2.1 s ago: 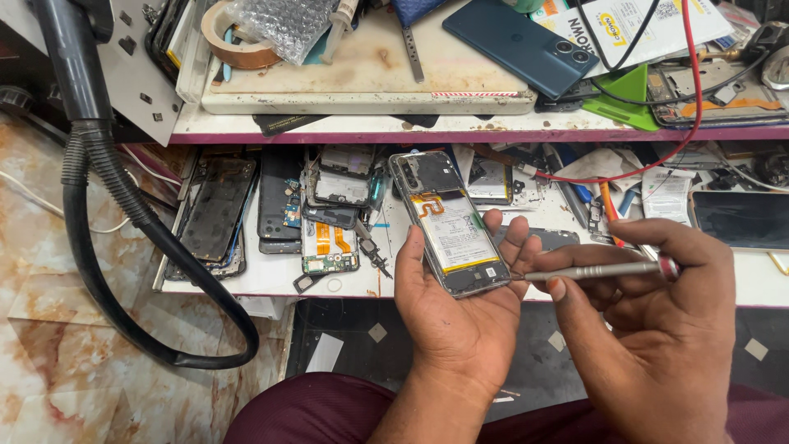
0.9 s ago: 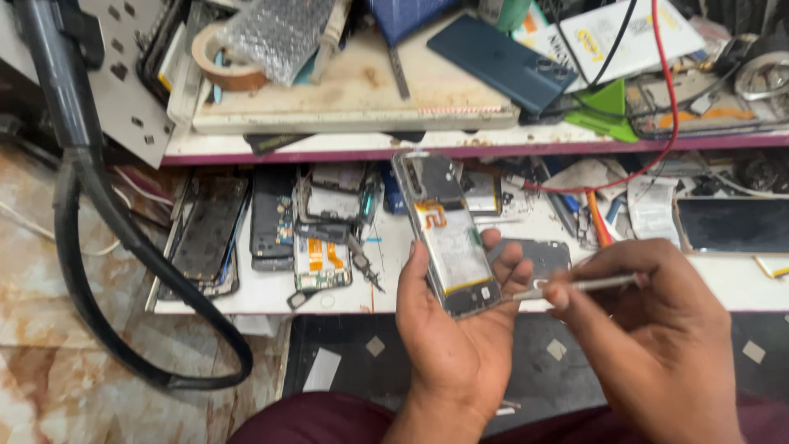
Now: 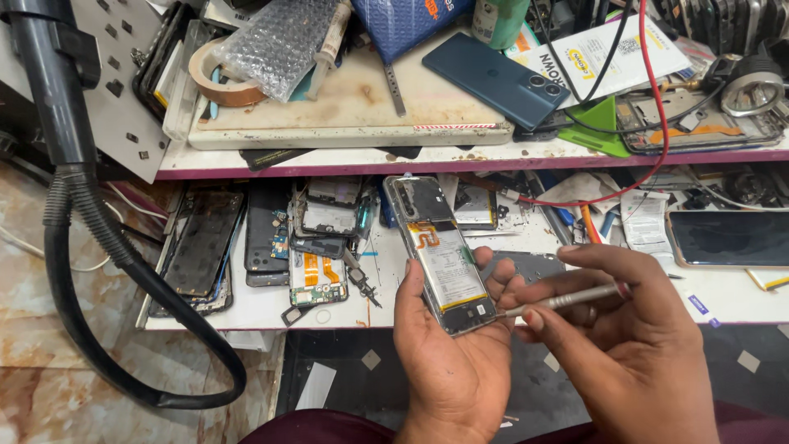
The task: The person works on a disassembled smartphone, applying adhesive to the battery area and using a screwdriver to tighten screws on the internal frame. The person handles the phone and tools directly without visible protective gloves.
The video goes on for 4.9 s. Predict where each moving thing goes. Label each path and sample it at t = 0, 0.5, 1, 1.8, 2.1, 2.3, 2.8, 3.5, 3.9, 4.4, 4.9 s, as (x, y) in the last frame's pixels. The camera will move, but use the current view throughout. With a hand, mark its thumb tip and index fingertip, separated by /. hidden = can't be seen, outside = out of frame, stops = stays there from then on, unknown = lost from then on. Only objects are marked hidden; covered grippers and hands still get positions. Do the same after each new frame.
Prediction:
opened smartphone with exposed battery: (440, 254) (416, 255) (420, 256) (427, 257) (441, 252) (444, 251) (445, 249) (453, 240) (465, 240) stops
silver precision screwdriver with red cap: (565, 300) (583, 264) (575, 263) (606, 262) (603, 280) (600, 280) (596, 280) (592, 277) (600, 282) stops
left hand: (408, 269)/(458, 242) (382, 263)/(424, 235) (383, 265)/(428, 236) (395, 264)/(437, 237) (404, 263)/(457, 234) (405, 261)/(465, 232) (404, 259)/(466, 231) (414, 254)/(468, 226) (427, 254)/(486, 229) (430, 259)/(491, 236) (433, 256)/(491, 236)
right hand: (542, 311)/(570, 258) (568, 268)/(593, 238) (563, 267)/(585, 240) (585, 265)/(623, 233) (582, 282)/(622, 246) (578, 284)/(618, 248) (574, 282)/(615, 249) (575, 282)/(613, 237) (579, 287)/(614, 258) (583, 291)/(606, 265) (583, 281)/(609, 257)

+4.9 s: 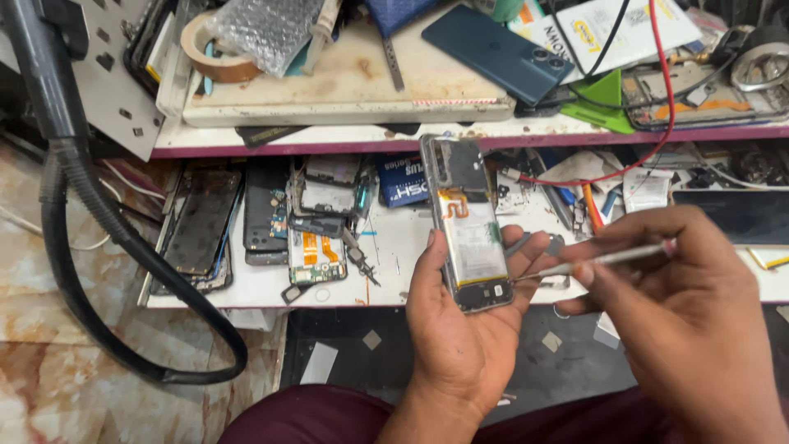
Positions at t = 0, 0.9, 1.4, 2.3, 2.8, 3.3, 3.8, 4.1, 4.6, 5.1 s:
opened smartphone with exposed battery: (466, 223) (476, 231) (468, 232) (435, 232) (434, 232) (463, 227) (478, 226) stops
silver precision screwdriver with red cap: (599, 261) (601, 266) (583, 266) (599, 245) (604, 242) (603, 261) (604, 265) (603, 263) (600, 263) (597, 265)
left hand: (432, 234)/(491, 215) (441, 250)/(493, 227) (435, 247)/(486, 227) (401, 241)/(443, 215) (401, 240)/(442, 214) (419, 236)/(481, 213) (434, 234)/(499, 211) stops
right hand: (583, 259)/(610, 235) (573, 268)/(599, 225) (560, 276)/(585, 222) (591, 252)/(621, 210) (595, 247)/(626, 207) (582, 272)/(634, 206) (578, 275)/(630, 212) (581, 275)/(630, 211) (578, 276)/(624, 212) (573, 278)/(622, 213)

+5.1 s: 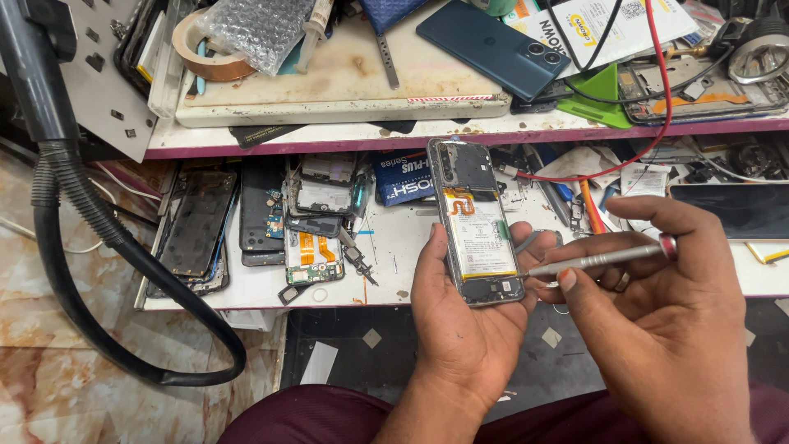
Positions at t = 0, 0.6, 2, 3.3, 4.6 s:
right hand: (572, 273)/(620, 207) (568, 274)/(614, 204) (571, 273)/(616, 206) (572, 272)/(619, 208) (568, 265)/(588, 245)

